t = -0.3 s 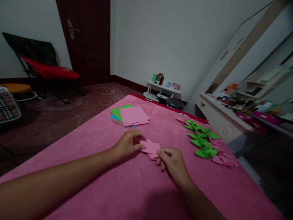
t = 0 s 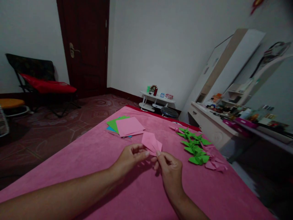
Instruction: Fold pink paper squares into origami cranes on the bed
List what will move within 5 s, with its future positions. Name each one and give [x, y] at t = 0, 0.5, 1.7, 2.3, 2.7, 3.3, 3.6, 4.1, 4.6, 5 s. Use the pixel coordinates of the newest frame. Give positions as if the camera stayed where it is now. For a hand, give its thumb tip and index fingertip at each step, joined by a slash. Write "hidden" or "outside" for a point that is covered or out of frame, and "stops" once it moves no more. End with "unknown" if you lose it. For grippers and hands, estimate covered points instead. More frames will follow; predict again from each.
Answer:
partly folded pink origami paper: [152, 144] [156, 151] [154, 164] [153, 165] [153, 164] [153, 164] [152, 163] [152, 167] stops
left hand: [150, 152]/[148, 152] [156, 150]/[154, 154] [155, 160]/[153, 163] [155, 161]/[153, 164] [154, 158]/[153, 163] [155, 161]/[154, 165] [154, 160]/[152, 165] [156, 161]/[154, 165] [156, 162]/[153, 166] [155, 159]/[150, 169]
right hand: [158, 152]/[154, 161] [163, 155]/[162, 165] [159, 157]/[162, 169] [163, 156]/[163, 168] [161, 158]/[161, 167] [160, 158]/[160, 167] stops

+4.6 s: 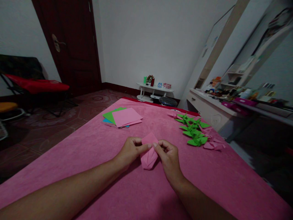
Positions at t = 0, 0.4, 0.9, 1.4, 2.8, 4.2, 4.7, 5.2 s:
partly folded pink origami paper: [150, 152] [151, 151] [151, 150] [151, 151] [147, 153] [148, 157] [145, 158] [150, 149]
left hand: [153, 146]/[151, 150] [151, 143]/[148, 153] [149, 141]/[141, 153] [151, 143]/[144, 154] [148, 140]/[140, 146] [154, 151]/[148, 140] [152, 145]/[146, 150] [153, 144]/[150, 153]
right hand: [155, 144]/[157, 152] [156, 143]/[158, 150] [156, 143]/[158, 151] [155, 143]/[158, 152] [148, 146]/[153, 153] [152, 146]/[148, 149] [149, 148]/[151, 152] [157, 141]/[157, 146]

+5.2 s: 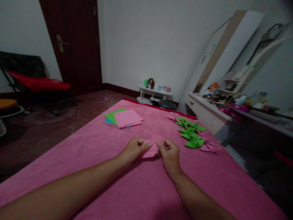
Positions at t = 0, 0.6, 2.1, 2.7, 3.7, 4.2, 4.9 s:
partly folded pink origami paper: [151, 149] [151, 146] [148, 140] [146, 139] [145, 147] [144, 149] [150, 142]
left hand: [154, 144]/[151, 153] [151, 145]/[147, 146] [151, 146]/[150, 146] [152, 148]/[150, 146] [151, 143]/[147, 144] [143, 133]/[145, 140] [151, 142]/[144, 145]
right hand: [157, 141]/[157, 146] [155, 143]/[155, 146] [155, 140]/[153, 141] [148, 150]/[147, 154] [148, 153]/[147, 159] [145, 155]/[145, 162] [151, 148]/[148, 153]

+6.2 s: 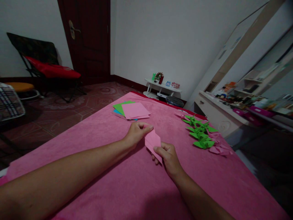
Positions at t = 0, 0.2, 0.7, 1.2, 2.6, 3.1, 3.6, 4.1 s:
partly folded pink origami paper: [153, 142] [153, 141] [156, 139] [153, 141] [159, 134] stops
left hand: [154, 127]/[152, 133] [151, 121]/[150, 134] [154, 126]/[148, 136] [158, 135]/[154, 128] [159, 134]/[155, 139] [159, 141]/[155, 142] [156, 132]/[153, 140] [159, 138]/[156, 140]
right hand: [154, 147]/[153, 154] [154, 147]/[154, 154] [157, 144]/[155, 151] [155, 147]/[154, 154] [164, 137]/[161, 142] [161, 138]/[161, 144] [163, 137]/[161, 143] [164, 137]/[159, 142]

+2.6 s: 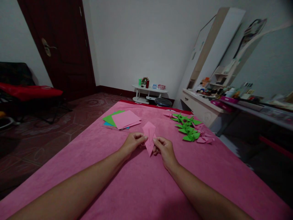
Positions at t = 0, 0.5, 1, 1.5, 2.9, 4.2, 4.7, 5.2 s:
left hand: [149, 138]/[147, 143] [151, 143]/[147, 145] [147, 136]/[146, 144] [150, 141]/[148, 144] [153, 144]/[152, 142] [146, 134]/[146, 131] [147, 142]/[147, 131] [146, 143]/[148, 132]
right hand: [154, 139]/[153, 144] [152, 141]/[153, 146] [154, 139]/[153, 145] [154, 139]/[151, 145] [155, 139]/[156, 134] stops

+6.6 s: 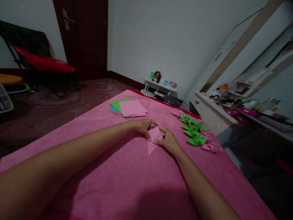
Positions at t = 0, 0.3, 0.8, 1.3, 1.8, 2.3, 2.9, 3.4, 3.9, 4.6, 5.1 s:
left hand: [150, 140]/[159, 126] [149, 138]/[157, 131] [151, 142]/[154, 136] [151, 141]/[146, 136] [152, 142]/[147, 136] [153, 141]/[148, 137] [152, 141]/[149, 137] [148, 137]/[149, 138] [150, 138]/[150, 138] [151, 140]/[152, 141] [145, 133]/[156, 135]
right hand: [153, 142]/[155, 129] [154, 142]/[155, 130] [155, 143]/[156, 134] [158, 145]/[160, 143] [157, 144]/[159, 144] [158, 144]/[159, 144] [162, 144]/[162, 144] [158, 142]/[160, 143] [156, 143]/[155, 141] [156, 142]/[155, 142] [156, 143]/[154, 144]

